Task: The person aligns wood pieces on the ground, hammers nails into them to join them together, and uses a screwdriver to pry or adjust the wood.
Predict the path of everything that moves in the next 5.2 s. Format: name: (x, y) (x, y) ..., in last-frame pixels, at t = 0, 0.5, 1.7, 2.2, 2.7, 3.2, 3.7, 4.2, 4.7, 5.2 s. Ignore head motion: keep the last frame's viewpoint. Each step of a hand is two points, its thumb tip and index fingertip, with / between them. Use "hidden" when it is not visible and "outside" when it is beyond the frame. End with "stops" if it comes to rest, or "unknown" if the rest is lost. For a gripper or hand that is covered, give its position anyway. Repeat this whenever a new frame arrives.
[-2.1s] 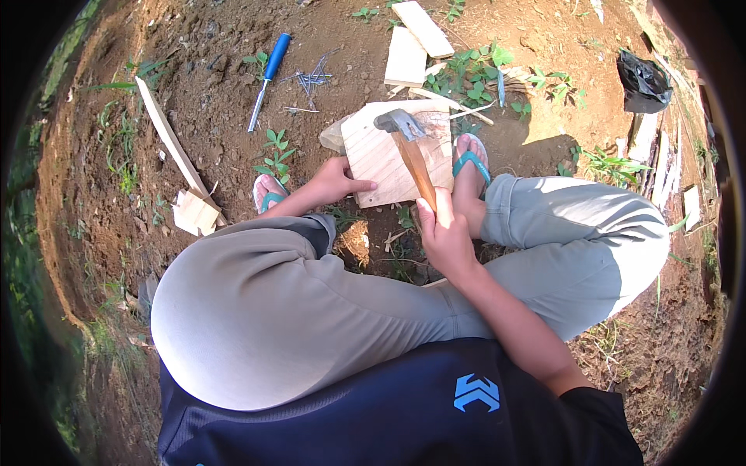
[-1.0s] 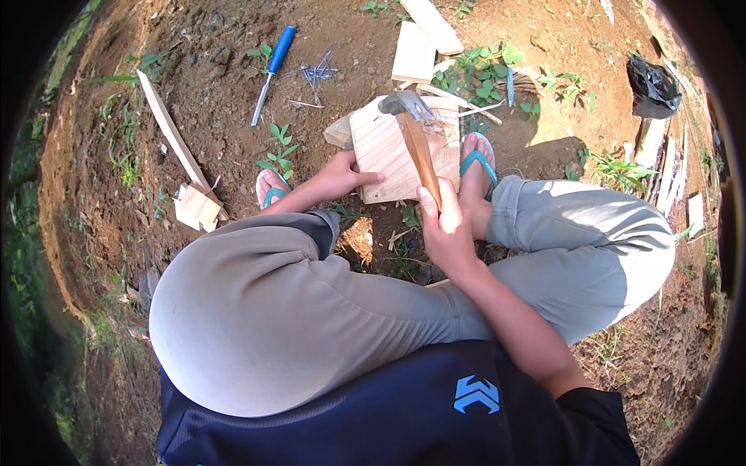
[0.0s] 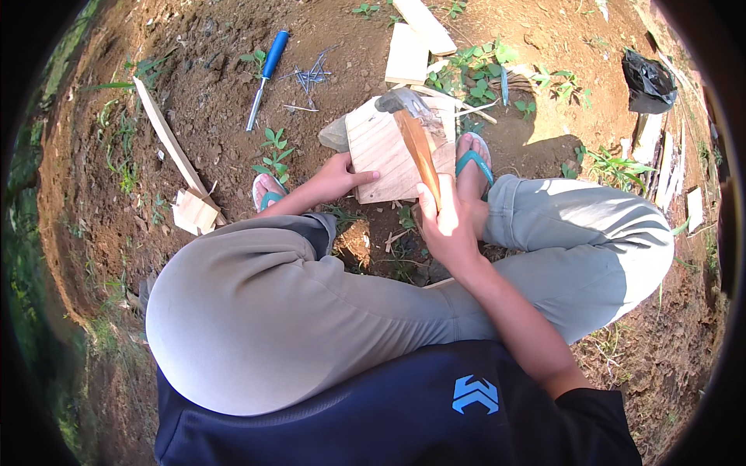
claw hammer with wooden handle: (416, 140) (411, 142) (414, 138) (455, 128) (409, 136) (425, 126) (448, 71) (427, 161) (447, 77) (417, 50)
house-shaped wooden panel assembly: (399, 150) (401, 147) (403, 146) (402, 145) (398, 148) (402, 144) (425, 169) (414, 209) (414, 160) (406, 134)
left hand: (379, 173)/(374, 161) (380, 171)/(373, 161) (382, 173)/(375, 162) (380, 174)/(372, 162) (379, 171)/(371, 160) (381, 173)/(375, 163) (388, 201)/(385, 179) (369, 210)/(366, 195) (378, 190)/(365, 173) (352, 150)/(337, 148)
right hand: (424, 186)/(433, 183) (425, 192)/(431, 187) (425, 182)/(435, 176) (428, 180)/(440, 167) (417, 186)/(428, 178) (430, 178)/(442, 173) (461, 143)/(461, 105) (461, 237)/(461, 206) (448, 141)/(458, 116) (429, 90)/(428, 77)

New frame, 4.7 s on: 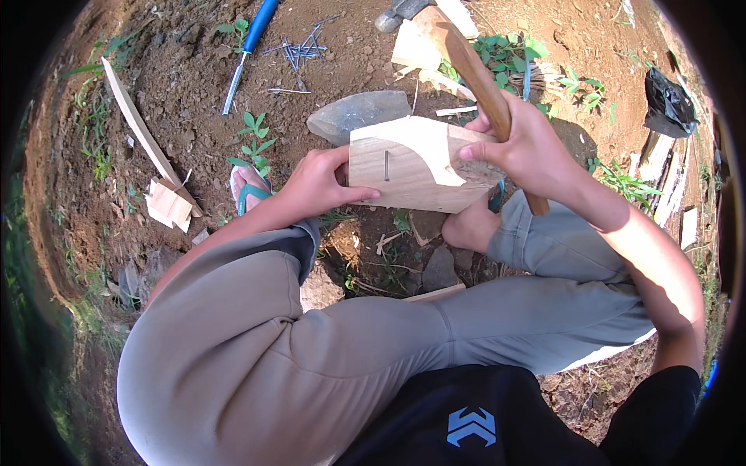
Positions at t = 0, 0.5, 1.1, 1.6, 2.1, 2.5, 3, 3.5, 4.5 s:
claw hammer with wooden handle: (472, 72) (432, 32) (438, 30) (440, 119) (416, 110) (469, 99) (417, 102) (411, 109) (404, 113)
house-shaped wooden panel assembly: (420, 165) (410, 130) (411, 127) (406, 123) (401, 121) (404, 119) (400, 123) (401, 119) (398, 132)
left hand: (374, 194)/(359, 172) (345, 145)/(327, 141) (357, 161)/(335, 177) (373, 151)/(342, 179) (369, 139)/(342, 171) (368, 134)/(343, 168) (369, 135)/(347, 164) (368, 133)/(353, 156) (371, 145)/(349, 166)
right hand: (464, 150)/(478, 120) (441, 79)/(440, 64) (446, 73)/(456, 59) (462, 178)/(469, 189) (427, 171)/(435, 164) (432, 169)/(447, 159) (424, 168)/(445, 161) (422, 165)/(440, 165) (419, 160)/(440, 155)

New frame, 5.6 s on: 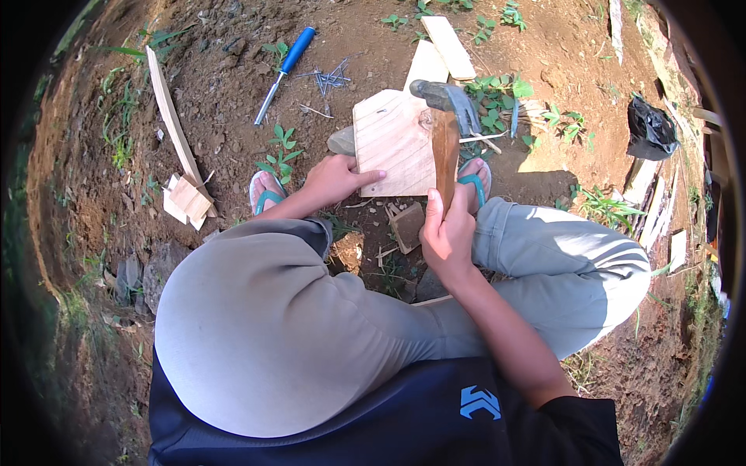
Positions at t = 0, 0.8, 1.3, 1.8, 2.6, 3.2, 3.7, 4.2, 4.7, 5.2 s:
claw hammer with wooden handle: (445, 137) (414, 140) (440, 136) (407, 140) (421, 134) (420, 132) (511, 149) (405, 143) (419, 133) (499, 153)
right hand: (425, 190)/(439, 187) (419, 188)/(430, 188) (425, 188)/(439, 187) (421, 186)/(434, 184) (419, 192)/(435, 183) (427, 194)/(431, 195) (451, 197)/(448, 195) (423, 193)/(423, 203) (424, 192)/(424, 202) (441, 195)/(444, 197)

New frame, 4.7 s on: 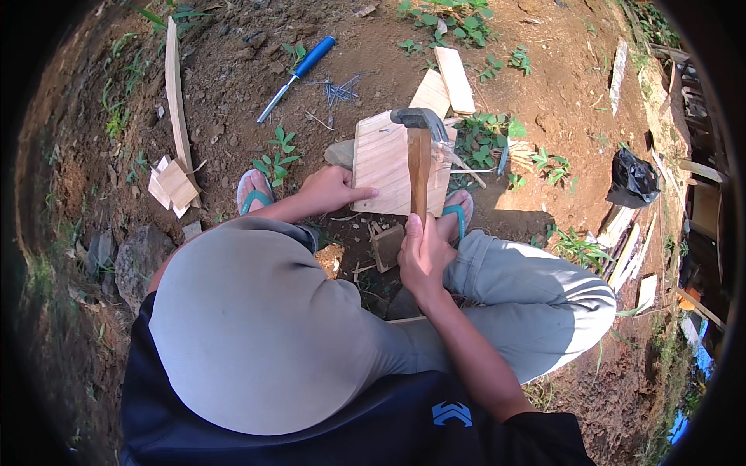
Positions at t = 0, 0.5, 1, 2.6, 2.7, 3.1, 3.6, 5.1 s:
claw hammer with wooden handle: (418, 158) (491, 189) (419, 159) (492, 156) (505, 169) (478, 141) (415, 84) (427, 128)
house-shaped wooden panel assembly: (400, 164) (405, 165) (399, 166) (405, 165) (403, 165) (399, 164) (406, 168) (393, 209)
left hand: (375, 196)/(343, 200) (379, 195)/(348, 200) (374, 195)/(341, 199) (376, 197)/(343, 199) (376, 197)/(344, 199) (373, 199)/(341, 200) (380, 193)/(347, 201) (349, 235)/(356, 213)
right hand: (415, 215)/(412, 224) (432, 220)/(432, 222) (424, 217)/(421, 224) (443, 213)/(439, 213) (449, 212)/(444, 210) (448, 189)/(461, 192) (424, 134)/(430, 116) (417, 220)/(430, 182)

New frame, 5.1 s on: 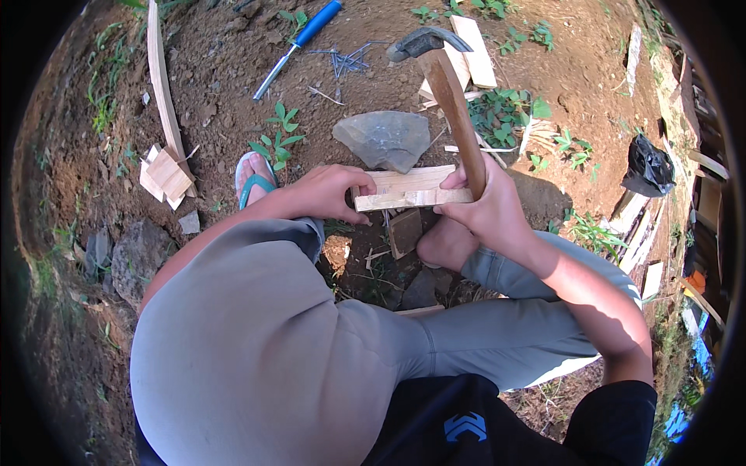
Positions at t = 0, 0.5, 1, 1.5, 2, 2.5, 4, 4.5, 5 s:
claw hammer with wooden handle: (451, 103) (482, 53) (457, 57) (452, 63) (464, 85) stops
house-shaped wooden panel assembly: (411, 192) (407, 152) (397, 154) (397, 152) (402, 159) (410, 181) (437, 218) (447, 246) (449, 248)
narrow rectangular wooden plank: (474, 51) (474, 51) (474, 51) (474, 51) (474, 51) (480, 50) (419, 169) (425, 201) (426, 205)
left hand: (362, 220)/(369, 195) (368, 189)/(360, 175) (363, 194)/(362, 166) (358, 195)/(352, 174) (365, 209)/(362, 164) (363, 226)/(354, 201) (376, 246)/(395, 215) (373, 249)/(384, 226) (373, 246)/(389, 219)
right hand: (441, 206)/(455, 164) (502, 105)/(514, 109) (478, 91)/(493, 87) (460, 64)/(471, 53) (467, 106)/(429, 79) (462, 43)/(479, 32) (439, 183)/(408, 168) (445, 210)/(413, 190) (447, 213)/(415, 194)

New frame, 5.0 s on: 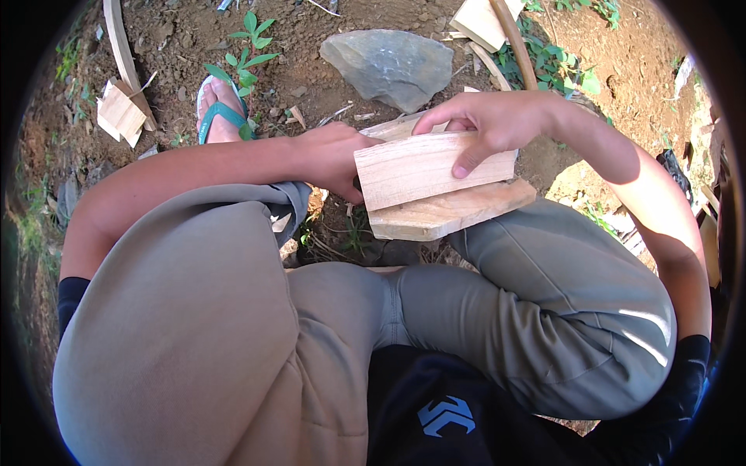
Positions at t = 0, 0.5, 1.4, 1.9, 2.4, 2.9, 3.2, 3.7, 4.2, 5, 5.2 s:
house-shaped wooden panel assembly: (449, 213) (450, 218) (451, 218) (451, 217) (452, 217) (451, 217) (450, 213) (442, 157) (445, 113) (412, 86) (412, 87)
narrow rectangular wooden plank: (435, 170) (437, 178) (435, 176) (436, 179) (437, 179) (439, 180) (439, 172) (515, 31) outside (468, 50) (459, 50)
left hand: (357, 195)/(381, 164) (357, 197)/(393, 165) (359, 196)/(387, 168) (355, 196)/(382, 170) (356, 197)/(387, 168) (357, 197)/(377, 174) (353, 196)/(383, 166) (366, 165)/(389, 137) (379, 129)/(379, 101) (356, 84)/(358, 86) (358, 85)/(354, 89)
right hand: (457, 179)/(420, 142) (464, 186)/(418, 151) (466, 183)/(415, 148) (467, 186)/(418, 149) (470, 184)/(415, 146) (470, 190)/(420, 150) (466, 179)/(420, 138) (530, 46)/(507, 2) (527, 21)/outside (492, 63)/(473, 42) (483, 63)/(462, 41)

